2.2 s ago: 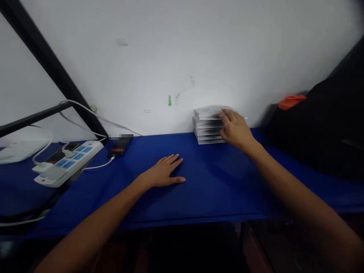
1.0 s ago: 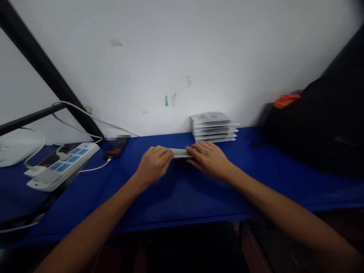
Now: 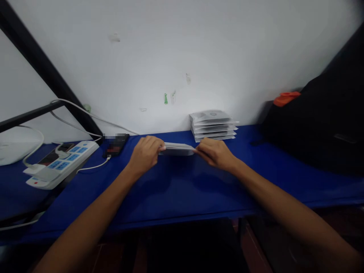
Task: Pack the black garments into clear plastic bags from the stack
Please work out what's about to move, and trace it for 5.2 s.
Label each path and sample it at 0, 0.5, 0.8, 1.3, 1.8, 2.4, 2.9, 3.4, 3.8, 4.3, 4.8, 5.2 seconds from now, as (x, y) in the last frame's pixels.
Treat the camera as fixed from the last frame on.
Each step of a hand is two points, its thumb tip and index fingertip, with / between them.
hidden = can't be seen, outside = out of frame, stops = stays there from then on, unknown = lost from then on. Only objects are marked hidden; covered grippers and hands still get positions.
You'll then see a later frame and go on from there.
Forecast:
clear plastic bag: (177, 149) (180, 148) (181, 148) (181, 149) (179, 152) (172, 141) (173, 138) stops
black garment: hidden (179, 155) (181, 158) (181, 163) (184, 177) (181, 164) (176, 170) (179, 167) (184, 165) (181, 169) (179, 169) (185, 170)
left hand: (162, 147)/(164, 147) (166, 155)/(162, 154) (169, 154)/(167, 155) (174, 159)/(175, 158) (166, 168)/(176, 161) (160, 149)/(158, 149) (167, 150)/(166, 142) (175, 168)/(177, 145) (169, 167)/(174, 153) (160, 174)/(164, 159) (153, 151)/(153, 146) (171, 170)/(175, 168)
right hand: (197, 151)/(199, 155) (202, 152)/(201, 153) (198, 157)/(191, 154) (186, 162)/(180, 154) (198, 179)/(185, 174) (198, 161)/(191, 154) (192, 170)/(186, 169) (196, 170)/(194, 172) (205, 158)/(211, 159) (210, 156)/(211, 153) (209, 171)/(201, 154) (213, 159)/(208, 160)

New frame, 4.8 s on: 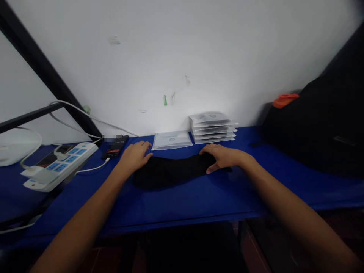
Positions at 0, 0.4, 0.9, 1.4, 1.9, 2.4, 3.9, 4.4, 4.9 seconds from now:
clear plastic bag: (210, 117) (210, 117) (210, 117) (210, 117) (210, 117) (210, 117) (180, 151) (157, 157) (182, 146)
black garment: (178, 171) (184, 172) (182, 172) (183, 170) (185, 165) (188, 190) (185, 193) stops
left hand: (152, 153)/(152, 148) (169, 173)/(174, 170) (160, 167)/(159, 157) (167, 167)/(165, 163) (166, 172)/(163, 171) (171, 187)/(177, 162) (162, 152)/(164, 150) (178, 165)/(181, 166) (152, 142)/(151, 142)
right hand: (208, 173)/(200, 156) (212, 161)/(208, 162) (204, 150)/(205, 147) (209, 168)/(208, 164) (213, 165)/(217, 160) (204, 147)/(204, 144) (200, 150)/(200, 151) (188, 167)/(190, 170) (212, 140)/(210, 139)

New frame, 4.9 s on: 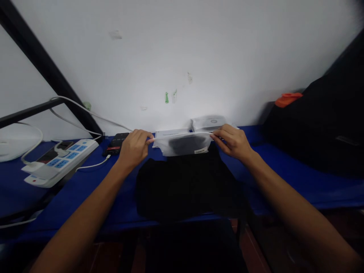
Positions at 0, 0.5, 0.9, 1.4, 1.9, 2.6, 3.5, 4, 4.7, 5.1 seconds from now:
clear plastic bag: (183, 143) (187, 145) (186, 150) (175, 137) stops
black garment: (187, 143) (187, 153) (189, 159) (190, 151) (191, 163) (182, 165) (188, 166) (185, 173) (190, 167) (188, 169)
left hand: (153, 139)/(152, 139) (168, 153)/(167, 150) (172, 159)/(173, 157) (167, 152)/(161, 150) (160, 147)/(159, 146) (182, 178)/(186, 149) (158, 175)/(164, 160) (154, 154)/(154, 150) (171, 160)/(174, 151) (169, 171)/(162, 167)
right hand: (214, 138)/(211, 137) (207, 147)/(201, 140) (194, 165)/(185, 149) (207, 154)/(197, 145) (200, 165)/(189, 161) (191, 169)/(179, 168) (224, 157)/(217, 161) (220, 176)/(213, 162) (210, 139)/(210, 139) (208, 164)/(210, 159)

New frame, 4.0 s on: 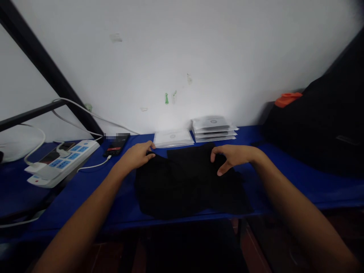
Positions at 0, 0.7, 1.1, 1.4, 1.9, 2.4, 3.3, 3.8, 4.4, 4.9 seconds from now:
clear plastic bag: (212, 122) (212, 122) (212, 122) (212, 122) (212, 122) (212, 122) (199, 129) (182, 149) (166, 153) (182, 148)
black garment: (185, 173) (190, 168) (188, 169) (188, 171) (188, 178) (189, 179) (189, 185) stops
left hand: (154, 154)/(154, 150) (172, 160)/(174, 151) (169, 171)/(162, 167) (165, 171)/(160, 165) (162, 171)/(165, 170) (172, 192)/(176, 159) (175, 162)/(168, 134) (165, 149)/(165, 148) (178, 165)/(184, 165) (161, 145)/(162, 144)
right hand: (220, 176)/(213, 162) (210, 139)/(210, 139) (208, 164)/(210, 159) (210, 167)/(209, 160) (216, 167)/(213, 167) (204, 148)/(201, 142) (208, 139)/(203, 130) (199, 153)/(198, 146) (192, 165)/(192, 169) (206, 146)/(207, 150)

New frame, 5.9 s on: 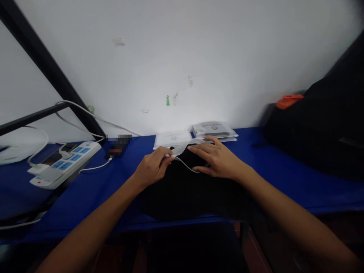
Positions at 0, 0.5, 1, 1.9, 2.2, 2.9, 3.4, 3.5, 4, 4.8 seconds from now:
clear plastic bag: (185, 150) (187, 148) (173, 137) stops
black garment: (188, 158) (192, 156) (195, 152) (182, 159) (188, 162) (189, 165) (188, 170) (188, 169) (191, 167) (190, 166)
left hand: (172, 157)/(173, 155) (171, 158)/(173, 152) (159, 144)/(159, 142) (178, 170)/(178, 144) (166, 173)/(173, 148) (161, 173)/(162, 163) (152, 161)/(153, 156) (151, 156)/(151, 150) (174, 177)/(177, 174) (169, 168)/(166, 162)
right hand: (196, 166)/(187, 150) (203, 157)/(195, 152) (209, 153)/(205, 147) (198, 167)/(184, 157) (211, 158)/(206, 159) (228, 156)/(216, 162) (222, 171)/(215, 162) (223, 168)/(217, 164) (219, 156)/(215, 156) (207, 151)/(204, 145)

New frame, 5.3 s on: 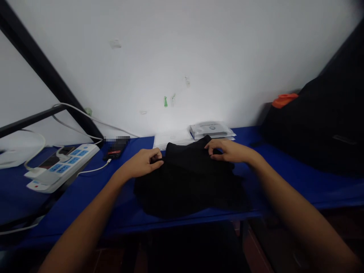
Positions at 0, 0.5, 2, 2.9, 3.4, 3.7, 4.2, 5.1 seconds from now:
clear plastic bag: (212, 128) (212, 128) (184, 151) (182, 149) (184, 145) (190, 149) (187, 150) (174, 138)
black garment: (188, 166) (191, 175) (188, 185) stops
black garment: hidden hidden hidden (182, 150) (183, 152) (191, 158) (190, 159) (186, 158)
left hand: (164, 162)/(159, 162) (173, 174)/(174, 159) (165, 153)/(166, 151) (160, 147)/(159, 147) (161, 148)/(159, 146) (171, 158)/(171, 153) (172, 159)/(174, 155) (170, 156)/(170, 146)
right hand: (213, 157)/(212, 157) (211, 146)/(209, 147) (205, 152)/(204, 152) (209, 146)/(208, 147) (207, 146)/(204, 146) (214, 146)/(203, 144) (200, 159)/(190, 155) (200, 159)/(187, 157)

